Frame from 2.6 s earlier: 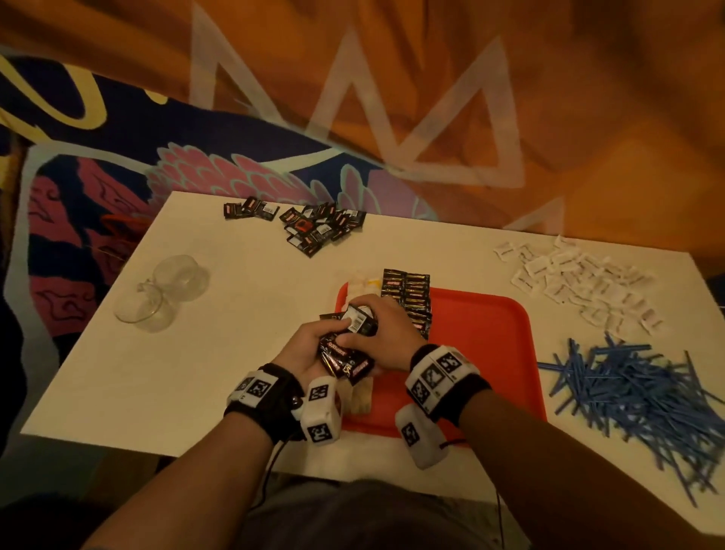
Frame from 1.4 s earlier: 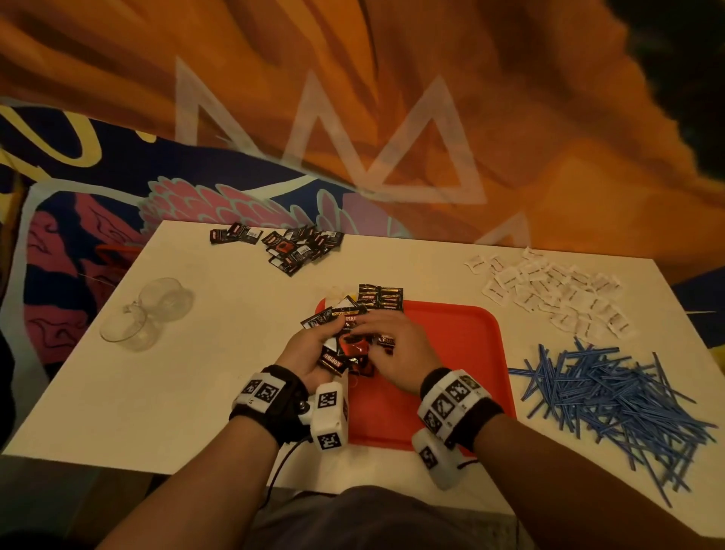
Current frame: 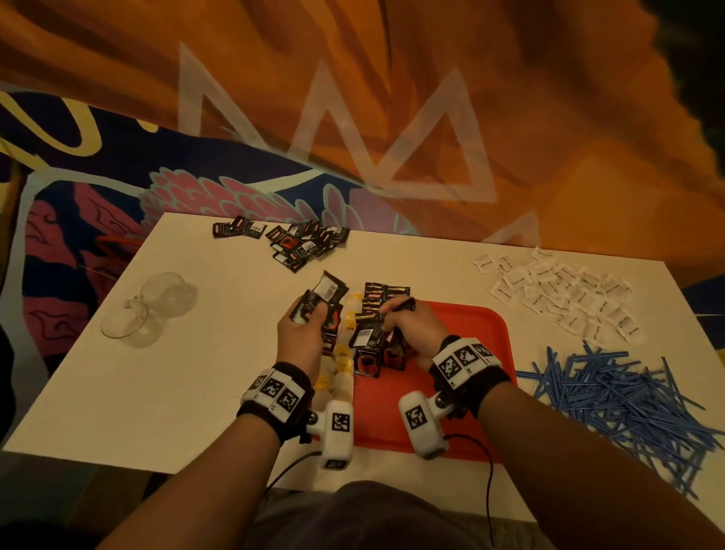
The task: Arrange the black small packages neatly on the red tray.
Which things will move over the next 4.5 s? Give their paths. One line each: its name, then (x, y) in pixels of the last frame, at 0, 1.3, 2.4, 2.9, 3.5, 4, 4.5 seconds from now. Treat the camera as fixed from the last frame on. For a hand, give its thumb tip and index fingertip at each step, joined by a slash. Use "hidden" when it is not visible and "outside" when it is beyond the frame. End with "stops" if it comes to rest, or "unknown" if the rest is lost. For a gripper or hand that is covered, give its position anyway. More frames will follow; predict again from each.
bunch of black sachets: (324, 311) (351, 322) (344, 322) (354, 320) (352, 322) (355, 316) (355, 323)
left hand: (324, 307)/(322, 302) (351, 312)/(354, 307) (343, 306)/(353, 306) (354, 308)/(360, 308) (349, 321)/(352, 313) (352, 317)/(351, 315) (351, 308)/(351, 302)
right hand: (387, 326)/(380, 314) (363, 308)/(362, 302) (376, 334)/(354, 323) (355, 300)/(362, 297) (392, 300)/(387, 289) (372, 296)/(375, 297) (361, 313)/(356, 317)

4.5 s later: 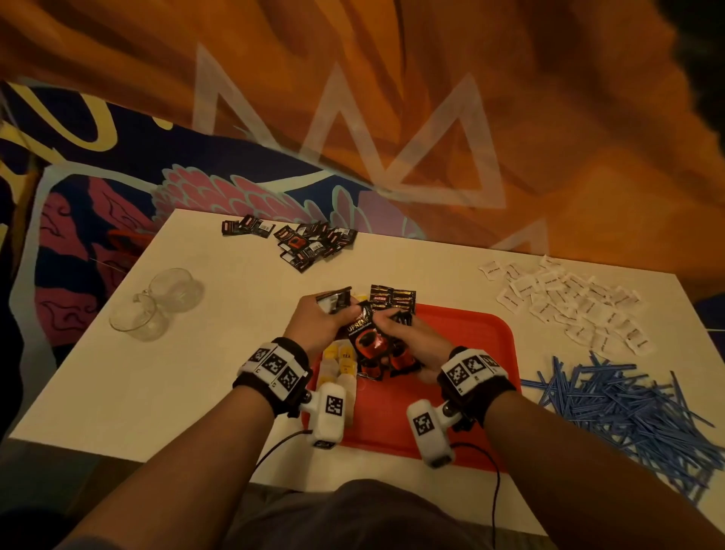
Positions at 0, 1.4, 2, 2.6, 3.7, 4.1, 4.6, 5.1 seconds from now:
bunch of black sachets: (360, 325) (396, 315) (369, 326) (367, 318) (347, 296) (344, 317) (327, 353) (344, 351)
black coffee sachet: hidden hidden hidden hidden (376, 317) (371, 340) (404, 361) (398, 357)
left hand: (357, 310)/(357, 304) (388, 312)/(389, 316) (382, 320)/(391, 305) (372, 300)/(385, 295) (371, 293)/(371, 289) (365, 315)/(366, 309) (342, 342)/(343, 343) (360, 348)/(360, 344)
right hand: (366, 315)/(362, 319) (394, 296)/(387, 276) (364, 369)/(347, 297) (346, 352)/(342, 299) (379, 327)/(383, 317) (372, 347)/(380, 339) (411, 374)/(413, 374) (402, 368)/(408, 368)

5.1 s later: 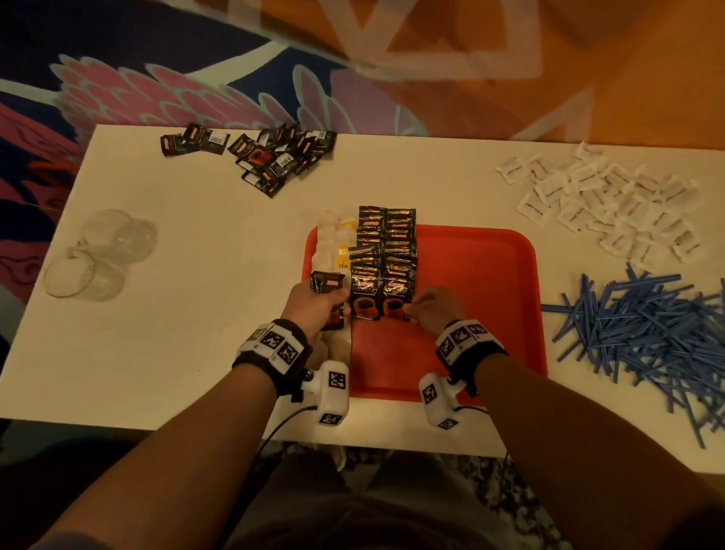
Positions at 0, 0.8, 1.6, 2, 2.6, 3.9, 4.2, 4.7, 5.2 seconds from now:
bunch of black sachets: (330, 297) (350, 269) (342, 257) (332, 256) (338, 278) (291, 314) (305, 310) (333, 288) (334, 292)
black coffee sachet: hidden hidden hidden (360, 283) (356, 305) (365, 310) (365, 309) hidden hidden
black coffee sachet: hidden hidden hidden hidden hidden hidden hidden (356, 300) (366, 315)
left hand: (349, 292)/(349, 287) (370, 271)/(371, 257) (365, 251)/(354, 244) (364, 247)/(354, 242) (365, 281)/(362, 266) (300, 296)/(306, 297) (309, 297)/(316, 296) (358, 290)/(351, 279) (356, 281)/(352, 283)
right hand: (402, 305)/(409, 304) (401, 291)/(397, 279) (386, 276)/(395, 268) (370, 289)/(377, 281) (361, 316)/(365, 309) (376, 314)/(380, 312) (386, 310)/(385, 307) (355, 312)/(359, 306) (372, 322)/(377, 318)

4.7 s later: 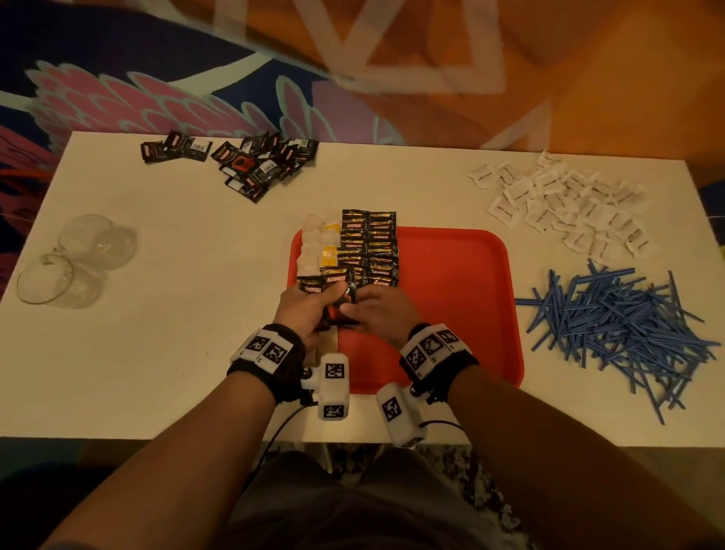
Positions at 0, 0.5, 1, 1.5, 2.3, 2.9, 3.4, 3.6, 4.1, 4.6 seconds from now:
bunch of black sachets: (319, 286) (321, 290) hidden hidden hidden (319, 268) (302, 279) (297, 289) (281, 321) (288, 324)
black coffee sachet: (342, 297) (351, 312) (384, 312) (380, 310) (379, 306) hidden hidden hidden (380, 294) (380, 294)
black coffee sachet: hidden hidden hidden hidden hidden (339, 287) (328, 299) (334, 311) (350, 315) (351, 314)
left hand: (344, 286)/(337, 277) (342, 279)/(338, 280) (356, 306)/(342, 293) (353, 298)/(341, 293) (339, 290)/(336, 288) (346, 258)/(338, 254) (326, 272)/(326, 270) (314, 270)/(315, 281) (284, 306)/(286, 304) (293, 305)/(291, 304)
right hand: (342, 307)/(345, 302) (358, 318)/(363, 314) (389, 320)/(398, 315) (389, 303)/(399, 297) (394, 298)/(404, 293) (345, 294)/(350, 287) (334, 307)/(340, 300) (347, 318)/(351, 310) (360, 324)/(365, 321) (359, 320)/(366, 322)

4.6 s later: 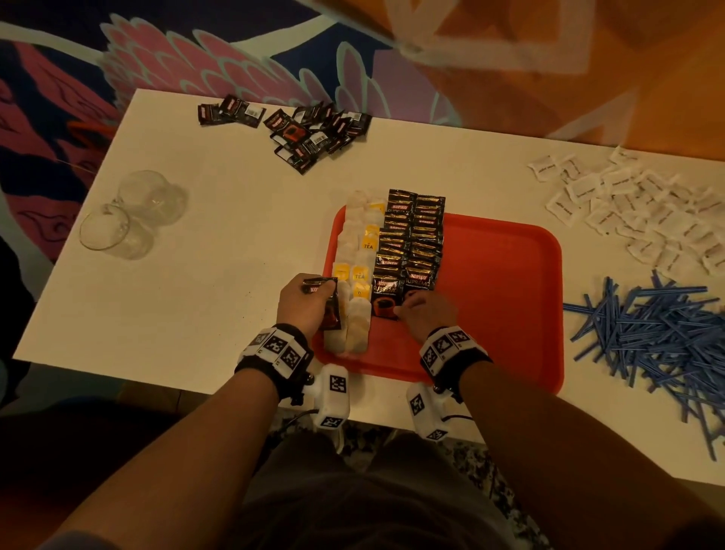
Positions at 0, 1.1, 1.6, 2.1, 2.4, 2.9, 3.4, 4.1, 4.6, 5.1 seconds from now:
black coffee sachet: hidden (397, 303) (414, 303) (415, 301) stops
bunch of black sachets: (294, 141) (294, 141) (294, 141) (294, 141) (294, 141) (294, 141) (294, 141) (277, 197) (257, 236) (263, 245)
left hand: (332, 281)/(329, 279) (388, 267)/(385, 275) (386, 299)/(378, 289) (385, 297)/(380, 285) (387, 293)/(381, 282) (380, 277)/(371, 273) (333, 192)/(330, 165) (290, 242)/(304, 210) (235, 224)/(220, 219) (257, 243)/(247, 238)
right hand: (394, 304)/(401, 307) (407, 313)/(410, 307) (423, 313)/(431, 310) (420, 311)/(432, 307) (425, 306)/(434, 301) (432, 292)/(442, 292) (408, 267)/(412, 265) (326, 249)/(328, 248) (266, 256)/(279, 236) (286, 249)/(286, 248)

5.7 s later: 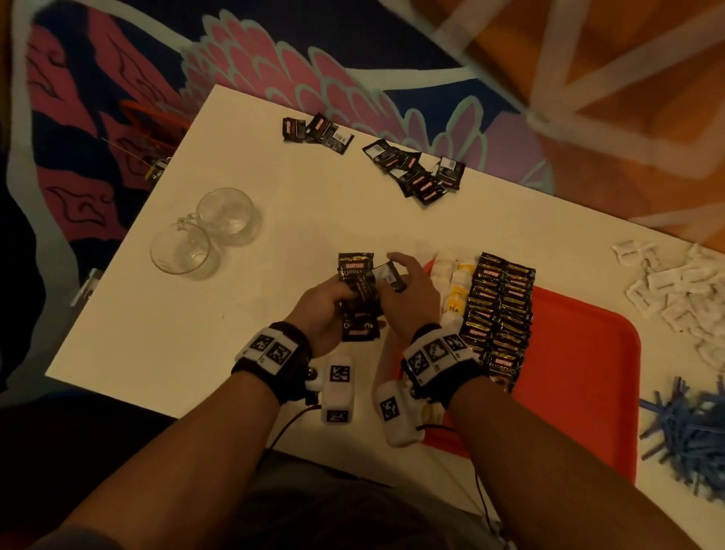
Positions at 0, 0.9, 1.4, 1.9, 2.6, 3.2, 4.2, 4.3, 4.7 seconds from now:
bunch of black sachets: (361, 295) (481, 350) (536, 373) (548, 375) (551, 384) (558, 407) (549, 378) (550, 379) (619, 392)
left hand: (358, 293)/(375, 277) (474, 324)/(475, 301) (523, 347)/(529, 330) (541, 356)/(537, 336) (540, 371)/(543, 348) (521, 327)/(549, 369) (529, 358)/(532, 337) (525, 356)/(534, 341) (590, 356)/(626, 364)
right hand: (383, 275)/(387, 253) (505, 375)/(481, 338) (544, 360)/(548, 332) (586, 337)/(573, 311) (588, 331)/(592, 326) (579, 362)/(617, 366) (542, 354)/(541, 341) (547, 350)/(551, 339) (625, 316)/(569, 330)

